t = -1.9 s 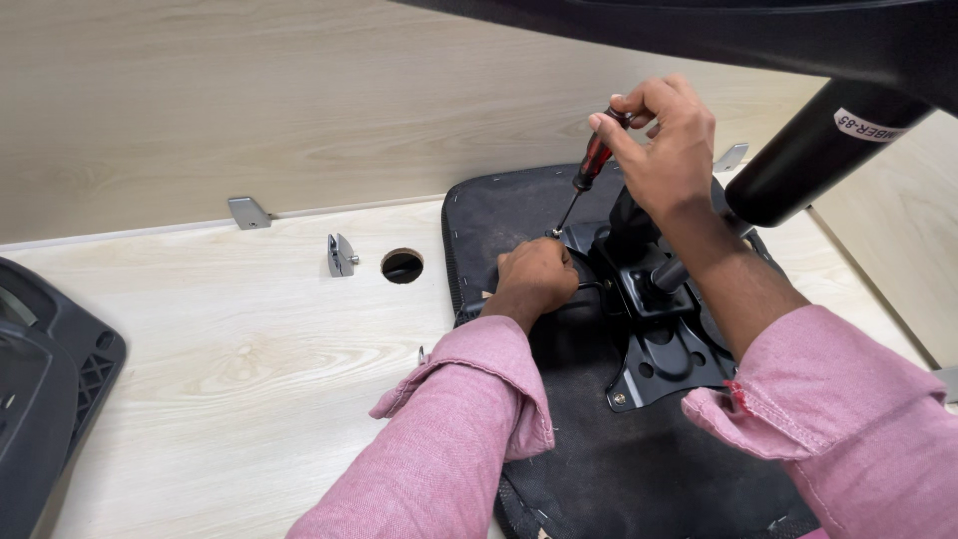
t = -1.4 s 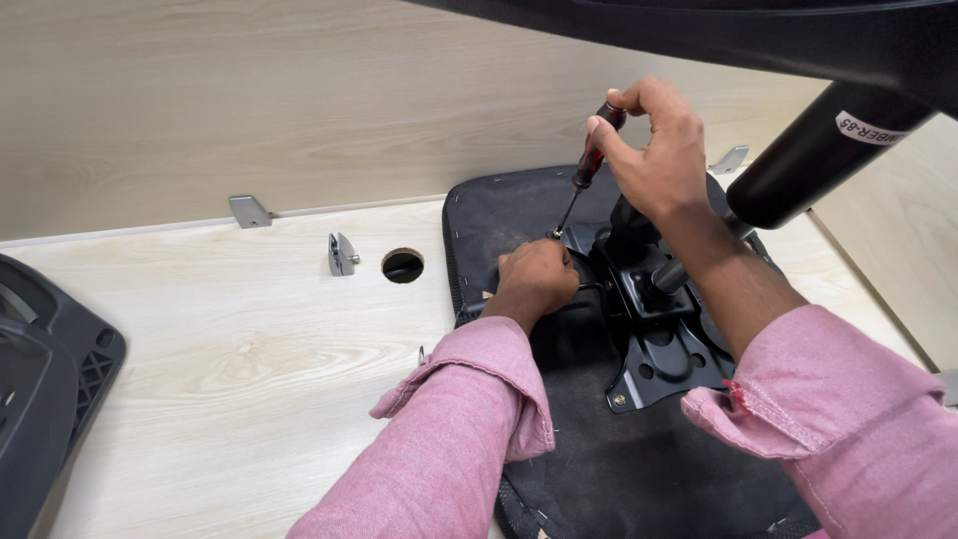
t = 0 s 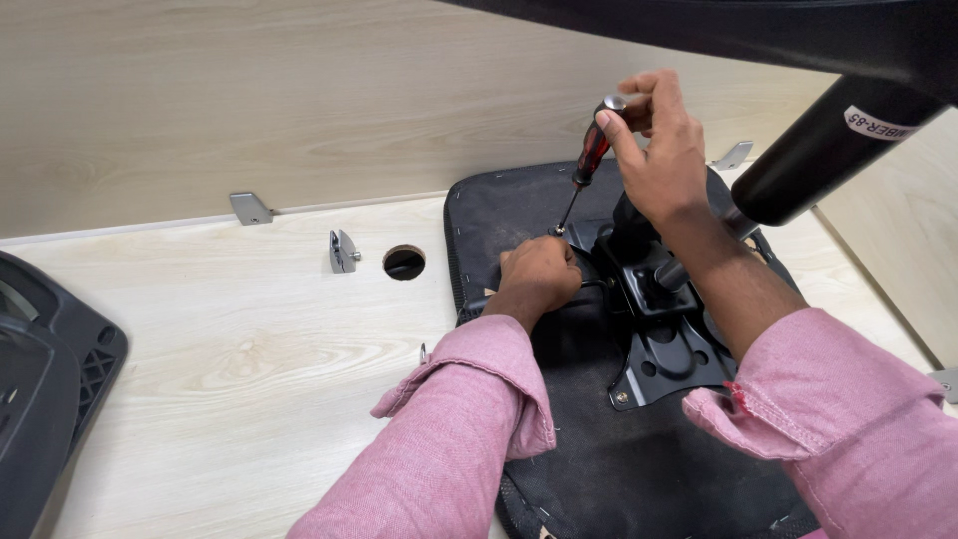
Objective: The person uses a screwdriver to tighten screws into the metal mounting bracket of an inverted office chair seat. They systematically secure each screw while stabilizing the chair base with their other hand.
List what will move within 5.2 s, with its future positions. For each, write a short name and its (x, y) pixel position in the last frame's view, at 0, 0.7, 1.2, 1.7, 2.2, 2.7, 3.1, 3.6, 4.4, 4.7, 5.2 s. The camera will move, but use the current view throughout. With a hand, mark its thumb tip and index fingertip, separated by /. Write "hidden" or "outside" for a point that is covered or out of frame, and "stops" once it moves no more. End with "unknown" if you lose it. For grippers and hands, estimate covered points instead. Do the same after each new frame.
right hand: (605, 111)/(624, 97) (591, 112)/(599, 106) (607, 115)/(612, 112) (597, 130)/(600, 105) (594, 132)/(604, 90) (602, 127)/(603, 89) (597, 133)/(606, 98) (587, 136)/(600, 113) (592, 112)/(602, 65) (583, 123)/(601, 102) (570, 135)/(571, 105)

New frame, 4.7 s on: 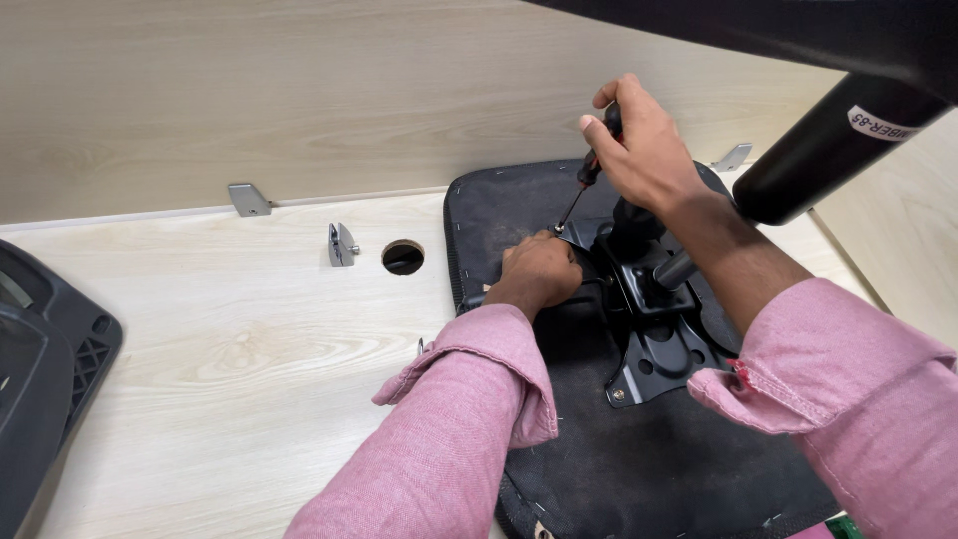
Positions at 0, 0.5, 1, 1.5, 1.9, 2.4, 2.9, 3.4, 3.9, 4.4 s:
right hand: (586, 121)/(605, 100) (573, 132)/(574, 102) (594, 130)/(608, 99) (583, 138)/(598, 103) (593, 121)/(605, 86) (590, 108)/(605, 90) (599, 98)/(613, 95) (595, 111)/(618, 110) (600, 108)/(618, 111) (599, 120)/(615, 106)

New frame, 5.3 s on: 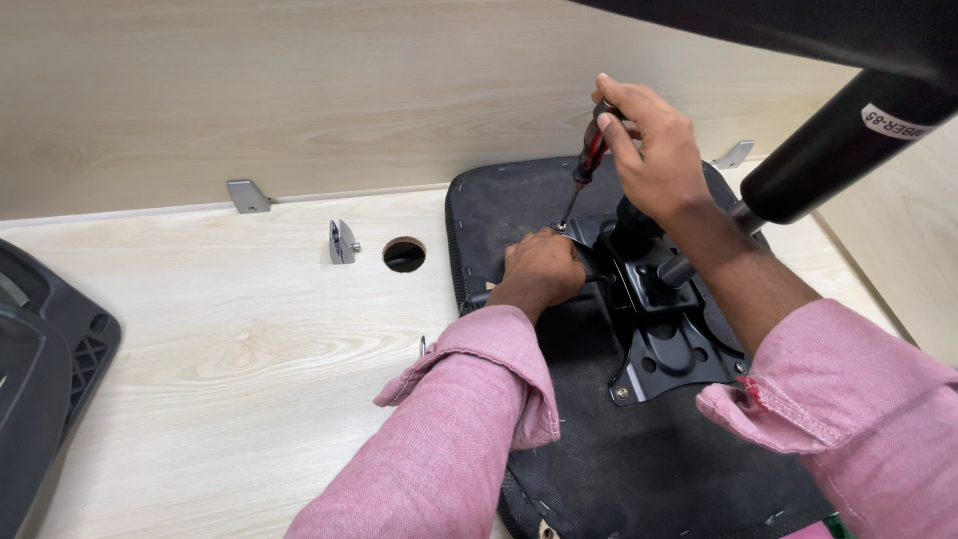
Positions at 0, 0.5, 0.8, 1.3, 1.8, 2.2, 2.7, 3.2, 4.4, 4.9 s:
right hand: (597, 112)/(593, 76) (597, 115)/(591, 81) (599, 119)/(595, 72) (572, 137)/(582, 109) (602, 146)/(607, 99) (582, 149)/(610, 110) (589, 143)/(616, 118) (561, 132)/(608, 125) (614, 90)/(598, 92) (616, 78)/(596, 112)

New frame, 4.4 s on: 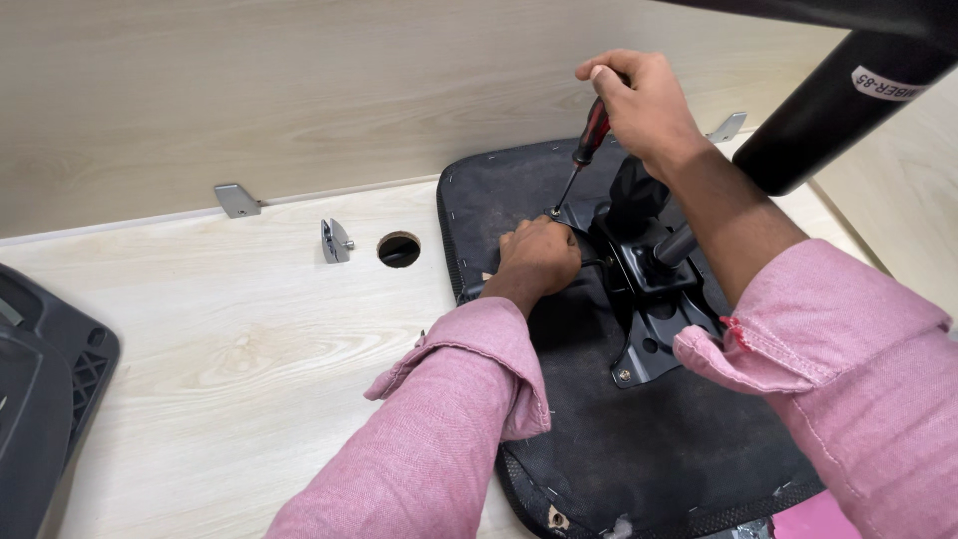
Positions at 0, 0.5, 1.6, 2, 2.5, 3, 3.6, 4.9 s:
red and black screwdriver: (588, 144) (587, 157) (586, 150) (595, 147) (591, 150) (578, 148) (578, 149) (570, 149)
left hand: (568, 248)/(572, 247) (569, 248)/(573, 255) (584, 163)/(561, 105) (609, 170)/(597, 109) (623, 154)/(625, 137) (606, 165)/(619, 113) (610, 137)/(590, 121) (611, 139)/(619, 109)
right hand: (598, 73)/(582, 77) (598, 61)/(580, 97) (607, 70)/(586, 99) (606, 83)/(588, 68) (604, 96)/(568, 111) (608, 57)/(561, 109) (597, 71)/(554, 102) (599, 71)/(571, 109)

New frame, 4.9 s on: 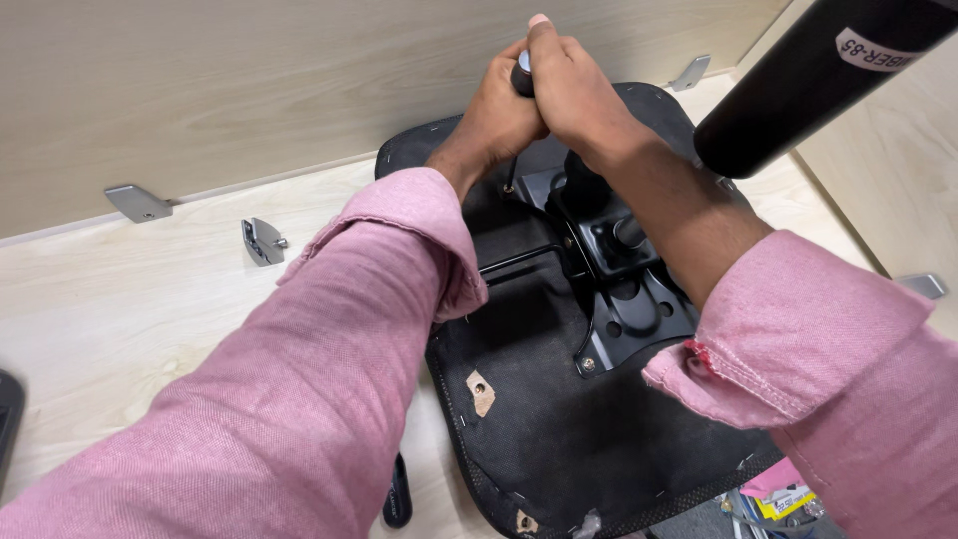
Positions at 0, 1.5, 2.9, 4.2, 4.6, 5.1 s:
red and black screwdriver: (519, 117) (553, 129) (547, 130) (541, 277) (577, 300) (597, 317)
black office chair seat with base: (612, 280) (612, 280) (612, 280) (618, 305) (617, 310) (616, 315)
metal screw: (507, 189) hidden (512, 195) hidden (526, 226) (526, 226)
left hand: (565, 103)/(572, 66) (581, 132)/(549, 79) (568, 136)/(593, 64) (532, 275)/(520, 267) (524, 297)/(511, 267) (525, 312)/(506, 266)
right hand: (544, 21)/(517, 68) (587, 26)/(544, 97) (582, 34)/(542, 73) (507, 278)/(501, 275) (547, 309)/(537, 309) (575, 340)/(565, 311)

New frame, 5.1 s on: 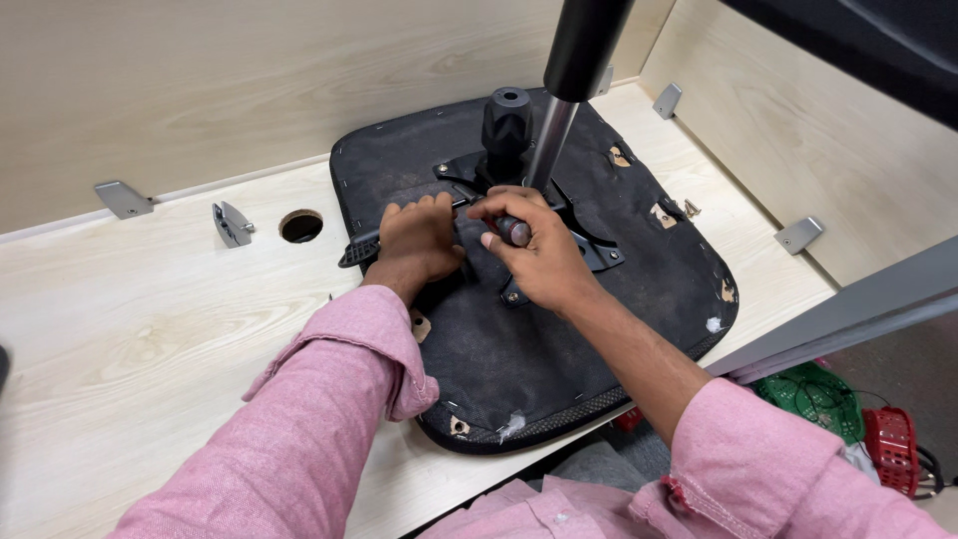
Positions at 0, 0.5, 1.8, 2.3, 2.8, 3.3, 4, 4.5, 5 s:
red and black screwdriver: (497, 222) (530, 224) (626, 223) (692, 188) (711, 231) (687, 225) (681, 228) (717, 221) (654, 139)
metal screw: hidden hidden hidden (704, 245) (704, 245) (700, 247) (694, 250) (727, 230) (663, 149)
left hand: (461, 256)/(444, 219) (471, 249)/(457, 221) (452, 252)/(434, 208) (552, 271)/(545, 249) (565, 279)/(562, 254) (565, 276)/(566, 266) (566, 275)/(567, 268) (566, 274)/(567, 267) (570, 268)/(571, 262)
right hand: (483, 243)/(472, 218) (525, 253)/(513, 233) (660, 222)/(650, 209) (724, 211)/(718, 197) (684, 246)/(685, 235) (655, 254)/(682, 245) (669, 253)/(674, 250) (691, 242)/(695, 244) (630, 155)/(630, 159)

